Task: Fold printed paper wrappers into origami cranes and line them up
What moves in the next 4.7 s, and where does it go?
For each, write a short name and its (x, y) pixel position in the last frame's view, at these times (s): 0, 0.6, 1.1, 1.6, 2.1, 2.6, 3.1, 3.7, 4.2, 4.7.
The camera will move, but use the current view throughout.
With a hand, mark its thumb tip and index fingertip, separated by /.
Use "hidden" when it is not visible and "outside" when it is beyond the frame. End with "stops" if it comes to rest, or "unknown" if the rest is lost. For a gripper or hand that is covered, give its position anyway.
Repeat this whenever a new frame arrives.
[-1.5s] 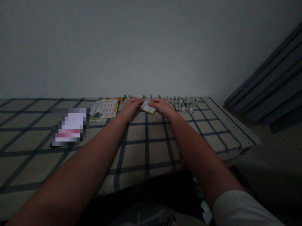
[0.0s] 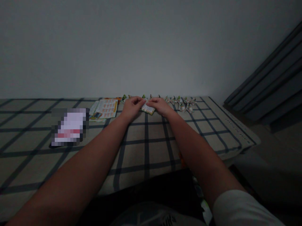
white and green printed paper wrapper: (148, 108) (146, 105) (146, 102) (146, 103) (146, 106) (146, 107) (146, 103) (144, 101) (146, 102) (145, 99)
left hand: (146, 102)/(144, 104) (144, 100)/(142, 100) (145, 100)/(143, 105) (145, 99)/(143, 105) (145, 101)/(145, 102) (146, 101)/(146, 102) (144, 99)/(144, 100) (141, 95)/(143, 96) (145, 100)/(145, 101) (143, 100)/(144, 100)
right hand: (146, 105)/(147, 106) (147, 101)/(147, 103) (147, 99)/(149, 103) (146, 99)/(149, 104) (147, 101)/(149, 103) (146, 102)/(148, 102) (148, 98)/(150, 101) (148, 98)/(147, 98) (149, 98)/(148, 97) (146, 102)/(148, 96)

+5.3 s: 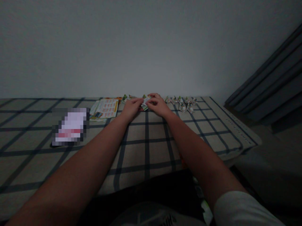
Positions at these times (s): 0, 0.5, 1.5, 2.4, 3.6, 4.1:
left hand: (145, 100)/(146, 100) (145, 99)/(145, 98) (145, 98)/(145, 99) (146, 102)/(146, 104) (147, 104)/(146, 107) (145, 102)/(145, 103)
right hand: (146, 104)/(146, 104) (148, 99)/(149, 101) (148, 99)/(148, 100) (148, 101)/(147, 102) (149, 98)/(150, 94) (148, 100)/(149, 100)

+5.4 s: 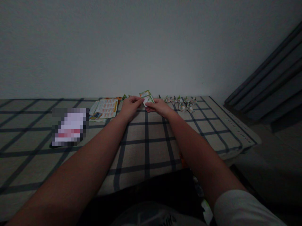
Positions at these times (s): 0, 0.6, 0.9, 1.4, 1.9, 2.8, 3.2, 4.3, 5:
white and green printed paper wrapper: (147, 98) (147, 97) (146, 97) (146, 99) (149, 102) (145, 96) (142, 98) (141, 99) (144, 98)
right hand: (145, 104)/(145, 104) (144, 106)/(146, 106) (143, 106)/(145, 106) (145, 101)/(147, 103) (149, 97)/(151, 101) (144, 102)/(147, 100) (145, 105)/(144, 101) (145, 102)/(146, 103) (146, 101)/(148, 106)

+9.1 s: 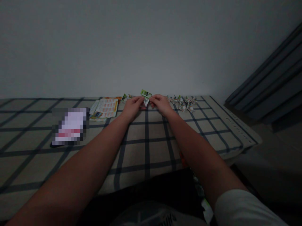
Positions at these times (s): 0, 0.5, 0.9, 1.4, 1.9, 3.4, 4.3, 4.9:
left hand: (146, 98)/(146, 101) (147, 101)/(145, 104) (146, 99)/(143, 98) (148, 101)/(144, 98) (146, 99)/(137, 98) (147, 102)/(144, 105) (148, 103)/(143, 109) unknown
right hand: (148, 98)/(150, 101) (149, 98)/(151, 101) (147, 98)/(150, 100) (145, 98)/(149, 100) (148, 95)/(152, 99) (146, 100)/(144, 97) (147, 100)/(149, 101) (145, 100)/(146, 102)

